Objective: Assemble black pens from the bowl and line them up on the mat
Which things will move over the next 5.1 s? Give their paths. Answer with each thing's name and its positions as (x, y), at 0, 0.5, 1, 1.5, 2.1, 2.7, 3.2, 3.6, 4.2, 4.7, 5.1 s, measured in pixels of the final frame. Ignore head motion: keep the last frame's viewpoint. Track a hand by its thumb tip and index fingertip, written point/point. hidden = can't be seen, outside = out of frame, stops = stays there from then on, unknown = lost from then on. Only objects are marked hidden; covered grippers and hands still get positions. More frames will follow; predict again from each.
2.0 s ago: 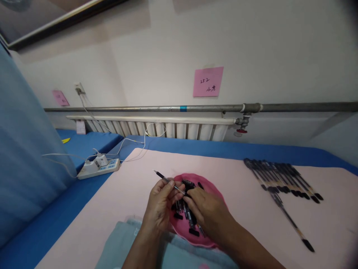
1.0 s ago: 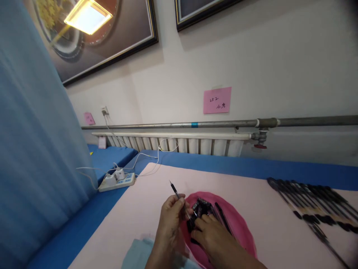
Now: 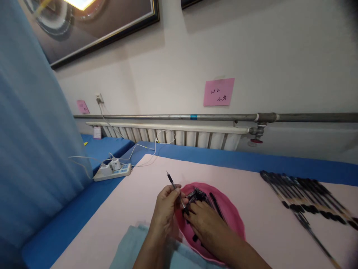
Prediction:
black gel pen: (177, 194) (178, 196) (197, 204) (199, 205) (199, 208) (200, 208) (199, 204) stops
silver pen tip: hidden hidden hidden (215, 191) (212, 197) (213, 199) (210, 193) (209, 192) (209, 189) stops
left hand: (184, 187)/(180, 186) (185, 186)/(185, 187) (206, 201)/(208, 211) (211, 203)/(210, 212) (208, 205)/(203, 218) (209, 204)/(204, 219) (204, 202)/(204, 212) (205, 198)/(203, 211) stops
right hand: (191, 221)/(182, 216) (193, 208)/(185, 211) (214, 188)/(208, 186) (218, 193)/(214, 191) (216, 197)/(213, 191) (217, 203)/(212, 192) (210, 194)/(207, 193) (208, 189)/(210, 195) (208, 190)/(203, 186) stops

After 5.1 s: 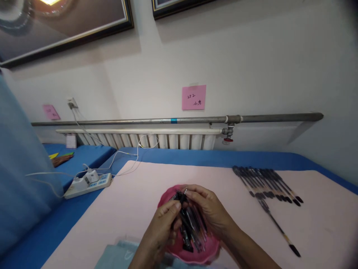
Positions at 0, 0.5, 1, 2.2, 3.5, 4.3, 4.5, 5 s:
black gel pen: (177, 205) (177, 206) (178, 208) (177, 207) (174, 206) (289, 234) (290, 234) (263, 223)
clear and black pen cap: hidden hidden hidden (197, 183) (171, 183) (270, 208) (270, 208) (264, 207)
left hand: (181, 200)/(182, 211) (181, 200)/(182, 211) (182, 204)/(186, 205) (182, 205)/(182, 216) (180, 201)/(180, 198) (188, 211)/(186, 202) (187, 210)/(186, 202) (160, 193)/(161, 196)
right hand: (185, 191)/(182, 190) (185, 192)/(182, 193) (184, 192)/(183, 193) (198, 179)/(198, 174) (182, 225)/(177, 217) (306, 243)/(298, 248) (304, 240)/(298, 247) (260, 224)/(256, 222)

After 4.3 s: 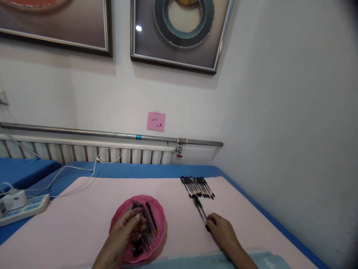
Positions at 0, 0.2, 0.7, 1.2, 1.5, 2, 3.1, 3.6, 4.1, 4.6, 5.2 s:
black gel pen: (201, 213) (201, 213) (185, 206) stops
clear-barrel black pen: hidden hidden hidden hidden hidden hidden (118, 210) (130, 206) (132, 209) (132, 209) (121, 207)
black ink refill: hidden hidden hidden hidden hidden hidden hidden (155, 176) (151, 178) (149, 181) (123, 201)
clear and black pen cap: (196, 201) (196, 201) (192, 200) (189, 200) stops
left hand: (141, 214)/(141, 208) (140, 213)/(140, 208) (117, 201)/(117, 205) (111, 198)/(111, 204) (114, 199)/(114, 205) (115, 200)/(117, 205) (118, 194)/(124, 195) (130, 201)/(139, 197) (135, 204)/(143, 203) (135, 206)/(142, 206) (122, 199)/(130, 202)
right hand: (210, 219)/(207, 224) (209, 217)/(207, 223) (186, 209)/(186, 210) (145, 199)/(142, 205) (146, 215)/(144, 222) unknown

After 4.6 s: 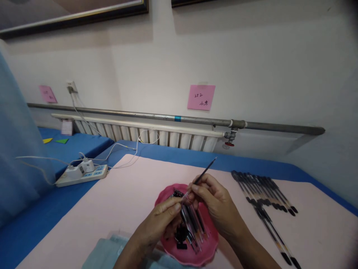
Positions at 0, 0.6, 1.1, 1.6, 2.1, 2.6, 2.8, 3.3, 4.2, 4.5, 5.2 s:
clear-barrel black pen: (177, 205) (165, 198) (155, 193) (156, 197) (157, 191) (157, 190) (158, 188) (159, 189) (159, 190) (159, 190) (155, 198)
black ink refill: (200, 178) (166, 191) (155, 188) (155, 191) (155, 187) (154, 187) (154, 186) (155, 187) (155, 188) (156, 187) (155, 193)
black pen end plug: hidden hidden hidden hidden hidden (172, 198) (173, 197) (173, 198) (173, 201) (172, 200) (157, 215)
left hand: (181, 203)/(188, 203) (165, 189)/(173, 193) (156, 185)/(162, 185) (158, 184)/(163, 183) (157, 183)/(158, 183) (159, 183)/(157, 184) (161, 182)/(158, 183) (161, 183)/(157, 184) (160, 183)/(158, 185) (162, 183)/(159, 185) (159, 183)/(161, 182)
right hand: (192, 184)/(193, 186) (189, 188)/(187, 187) (191, 231)/(188, 240) (173, 237)/(173, 242) (179, 207)/(177, 211) (175, 202)/(172, 204) (175, 201)/(171, 204) (174, 200)/(173, 205) (173, 204)/(172, 208) (175, 204)/(174, 212) (182, 240)/(181, 250)

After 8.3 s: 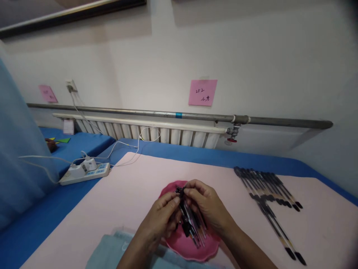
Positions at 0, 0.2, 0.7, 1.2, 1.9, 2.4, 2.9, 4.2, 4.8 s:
clear-barrel black pen: (175, 202) (174, 203) (169, 205) (166, 201) (169, 201) (172, 204) (174, 205) (177, 204) (173, 204)
silver pen tip: hidden hidden hidden hidden hidden hidden (188, 193) (185, 188) (182, 187)
black pen grip: (182, 191) (180, 192) (175, 192) (172, 188) (174, 189) hidden hidden (182, 194) (179, 194)
left hand: (180, 194)/(183, 204) (176, 190)/(180, 205) (175, 189)/(178, 195) (171, 188)/(172, 193) (172, 188)/(173, 196) (179, 194)/(179, 202) (181, 198)/(182, 206) (178, 191)/(179, 197) (177, 192)/(179, 199)
right hand: (185, 188)/(185, 191) (183, 191)/(183, 194) (187, 200)/(187, 201) (182, 217)/(179, 221) (178, 212)/(173, 215) (189, 185)/(187, 184) (188, 196)/(187, 185) (190, 178)/(178, 181) (182, 187)/(178, 183)

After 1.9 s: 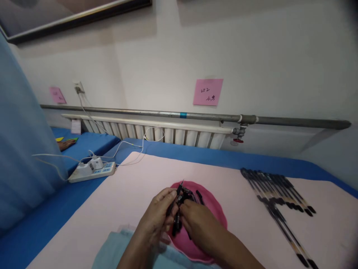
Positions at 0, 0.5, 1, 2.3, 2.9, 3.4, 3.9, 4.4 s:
clear-barrel black pen: (174, 201) (177, 204) (180, 205) (182, 205) (178, 205) (174, 198) (170, 196) (172, 196)
silver pen tip: hidden hidden (194, 194) (190, 189) (188, 187) (180, 181) stops
black pen grip: (179, 190) hidden hidden (187, 195) (185, 194) (178, 187) (174, 186) (175, 187)
left hand: (178, 188)/(179, 196) (185, 194)/(185, 202) (187, 199)/(187, 207) (183, 192)/(185, 198) (183, 192)/(184, 199) (178, 189)/(180, 194) (175, 189)/(175, 196) (177, 190)/(176, 199)
right hand: (183, 212)/(178, 215) (194, 185)/(192, 184) (194, 197)/(193, 186) (196, 178)/(184, 181) (188, 188)/(183, 183) (189, 189)/(184, 190) (188, 215)/(181, 212) (188, 222)/(177, 210)

